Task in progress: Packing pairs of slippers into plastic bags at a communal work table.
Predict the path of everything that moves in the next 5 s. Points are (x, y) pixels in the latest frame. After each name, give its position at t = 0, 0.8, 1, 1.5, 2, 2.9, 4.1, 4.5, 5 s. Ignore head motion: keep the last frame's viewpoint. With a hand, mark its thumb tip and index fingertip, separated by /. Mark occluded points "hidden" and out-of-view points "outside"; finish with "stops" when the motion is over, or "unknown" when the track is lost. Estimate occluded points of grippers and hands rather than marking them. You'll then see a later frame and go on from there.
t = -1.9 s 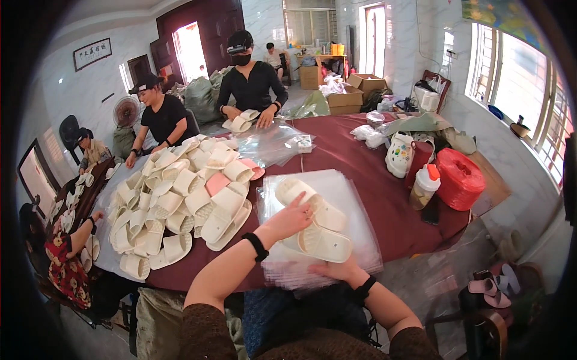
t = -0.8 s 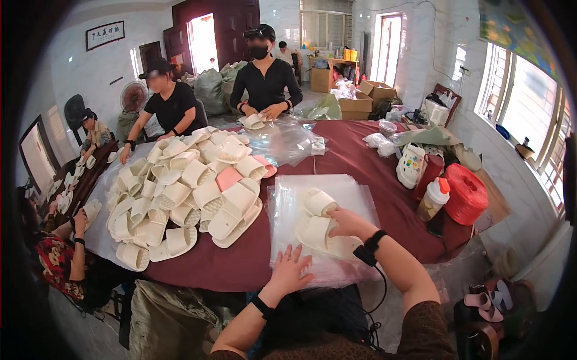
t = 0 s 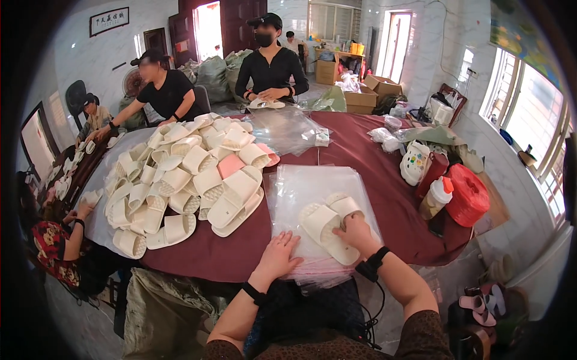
cream slipper: (328, 234) (323, 233) (332, 229) (329, 290) (333, 259) (325, 259) (303, 221) stops
cream slipper: (348, 214) (348, 214) (357, 213) (341, 258) (354, 234) (347, 230) (332, 218) stops
left hand: (301, 258)/(297, 240) (299, 261)/(300, 246) (299, 258)/(299, 248) (298, 241)/(296, 238) (310, 242)/(310, 238) (331, 250)/(330, 251) (272, 267)/(279, 250) (278, 268)/(285, 261) (271, 262)/(276, 258)
right hand: (336, 226)/(348, 221) (331, 220)/(341, 221) (341, 216)/(348, 222) (337, 276)/(339, 271) (335, 246)/(344, 249) (329, 240)/(334, 236) (383, 237)/(379, 226) (374, 250)/(367, 246) (366, 256)/(360, 252)

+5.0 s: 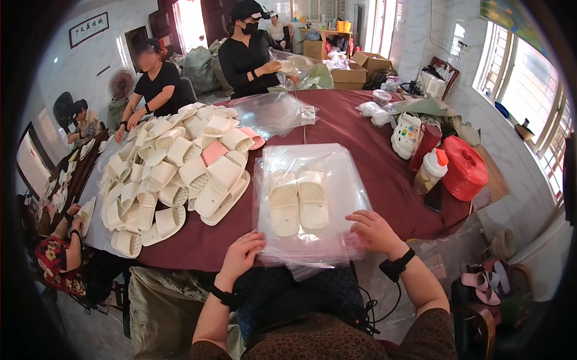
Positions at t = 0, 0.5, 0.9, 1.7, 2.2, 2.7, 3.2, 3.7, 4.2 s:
cream slipper: (284, 203) (284, 203) (285, 209) (287, 200) (288, 202) (290, 200) (291, 190) (174, 236) (176, 333)
cream slipper: (312, 199) (312, 199) (315, 205) (317, 196) (318, 198) (321, 196) (331, 183) (213, 228) (184, 334)
clear plastic bag: (309, 207) (309, 208) (307, 208) (305, 198) (304, 198) (305, 195) (310, 193) (196, 235) (182, 333)
left hand: (260, 248)/(264, 243) (260, 245)/(263, 242) (260, 229)/(259, 229) (298, 237)/(301, 220) (275, 223)/(260, 214) (274, 210)/(274, 208) (296, 217)/(291, 201) (186, 267)/(174, 247) (181, 342)/(174, 336)
right hand: (358, 235)/(350, 231) (356, 239)/(352, 236) (350, 214)/(351, 219) (313, 224)/(316, 209) (321, 208)/(344, 190) (322, 209)/(344, 190) (325, 206)/(330, 198) (318, 227)/(330, 213) (322, 229)/(331, 210)

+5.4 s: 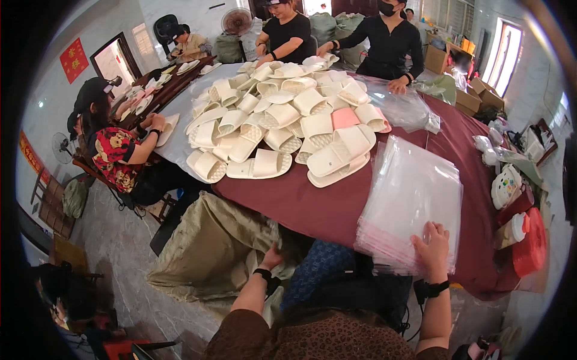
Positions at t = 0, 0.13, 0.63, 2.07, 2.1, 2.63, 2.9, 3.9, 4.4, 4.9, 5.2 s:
cream slipper: (342, 150) (342, 150) (342, 150) (324, 55) (316, 59) (419, 111) (429, 203) (422, 199) (418, 193) (431, 167) (438, 204)
cream slipper: hidden hidden hidden hidden hidden hidden (394, 183) (394, 183) (394, 183) (421, 169) (421, 213)
left hand: (283, 254)/(269, 244) (298, 244)/(288, 236) (310, 185)/(293, 172) (305, 78)/(309, 79) (306, 84)/(309, 86) (399, 141)/(396, 127) (422, 218)/(421, 210) (389, 244)/(394, 220) (389, 244)/(394, 221) (390, 244)/(392, 219) (393, 237)/(389, 210)
right hand: (414, 238)/(428, 223) (415, 238)/(430, 224) (413, 237)/(429, 224) (409, 238)/(426, 224) (409, 238)/(425, 224) (410, 237)/(426, 224) (410, 239)/(424, 226) (438, 197)/(443, 194) (412, 188)/(422, 184) (433, 169)/(435, 173) (438, 209)/(440, 212)

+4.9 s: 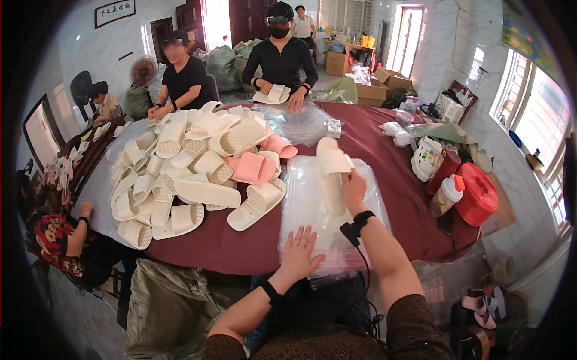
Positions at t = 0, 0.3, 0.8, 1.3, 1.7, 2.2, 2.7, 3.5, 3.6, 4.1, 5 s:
cream slipper: (341, 173) (358, 204) (372, 206) (392, 238) (376, 250) (383, 238) (366, 215) (352, 201) (352, 199) (354, 226) (347, 214)
cream slipper: (331, 178) (342, 219) (348, 220) (378, 247) (349, 273) (352, 259) (332, 222) (315, 200) (316, 198) (315, 217) (314, 216)
clear plastic bag: (330, 213) (330, 213) (330, 213) (330, 209) (333, 208) (333, 211) (331, 210) (326, 211) (328, 212) (328, 229) (328, 223)
left hand: (323, 257)/(316, 234) (325, 249)/(311, 226) (321, 254)/(312, 228) (318, 235)/(316, 228) (319, 236)/(320, 228) (328, 234)/(331, 219) (346, 243)/(353, 225) (338, 253)/(352, 236) (336, 256)/(350, 240) (308, 244)/(312, 227) (314, 262)/(307, 232)
right hand: (342, 174)/(345, 177) (357, 209)/(361, 211) (360, 212)/(365, 213) (386, 242)/(384, 237) (361, 266)/(367, 262) (359, 252)/(366, 249) (344, 223)/(348, 222) (330, 209)/(336, 208) (329, 203)/(336, 204) (316, 253)/(323, 223) (345, 249)/(343, 232)

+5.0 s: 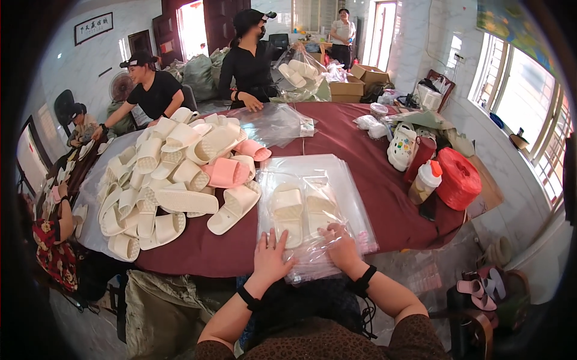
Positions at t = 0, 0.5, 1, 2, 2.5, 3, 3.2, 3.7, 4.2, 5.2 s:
cream slipper: (321, 209) (321, 209) (321, 209) (314, 219) (321, 214) (321, 209) (319, 208) (322, 204) (314, 194) (181, 328)
cream slipper: (288, 214) (288, 214) (288, 214) (279, 224) (286, 216) (288, 213) (286, 213) (294, 207) (309, 210) (181, 336)
clear plastic bag: (307, 220) (306, 221) (306, 222) (301, 225) (304, 217) (306, 212) (303, 211) (305, 208) (310, 203) (184, 333)
left hand: (295, 259)/(285, 230) (274, 245)/(263, 223) (258, 261)/(255, 238) (252, 240)/(251, 246) (280, 244)/(281, 234) (282, 240)/(272, 225) (279, 231)/(260, 221) (289, 218)/(283, 211) (301, 229)/(305, 218) (173, 344)/(169, 339)
right hand: (324, 244)/(320, 228) (344, 245)/(343, 238) (351, 243)/(343, 229) (341, 233)/(344, 233) (342, 234)/(348, 224) (318, 233)/(323, 226) (317, 234)/(323, 227) (317, 233)/(326, 220) (324, 230)/(341, 206) (339, 239)/(339, 230)

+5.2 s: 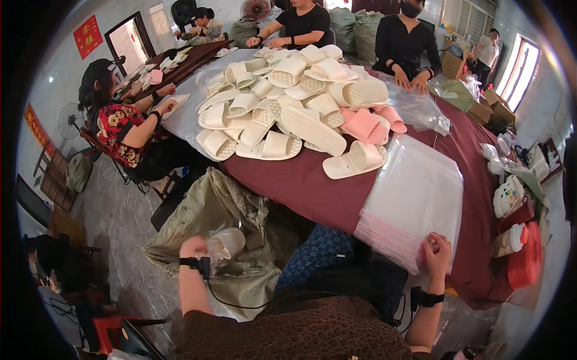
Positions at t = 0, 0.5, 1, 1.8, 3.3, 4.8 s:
cream slipper: (313, 130) (313, 130) (313, 130) (339, 99) (448, 219) (400, 203)
cream slipper: hidden hidden hidden hidden (397, 213) (373, 170)
stack of clear plastic bags: (413, 202) (413, 202) (413, 202) (413, 202) (415, 208) (425, 200)
left hand: (206, 250)/(205, 243) (227, 239)/(218, 233) (341, 166)/(338, 149) (333, 113)/(340, 102) (381, 231)/(402, 228) (390, 222)/(396, 208)
right hand: (427, 245)/(432, 237) (426, 244)/(430, 237) (425, 245)/(429, 239) (424, 245)/(428, 239) (463, 241)/(447, 237) (368, 204)/(378, 186)

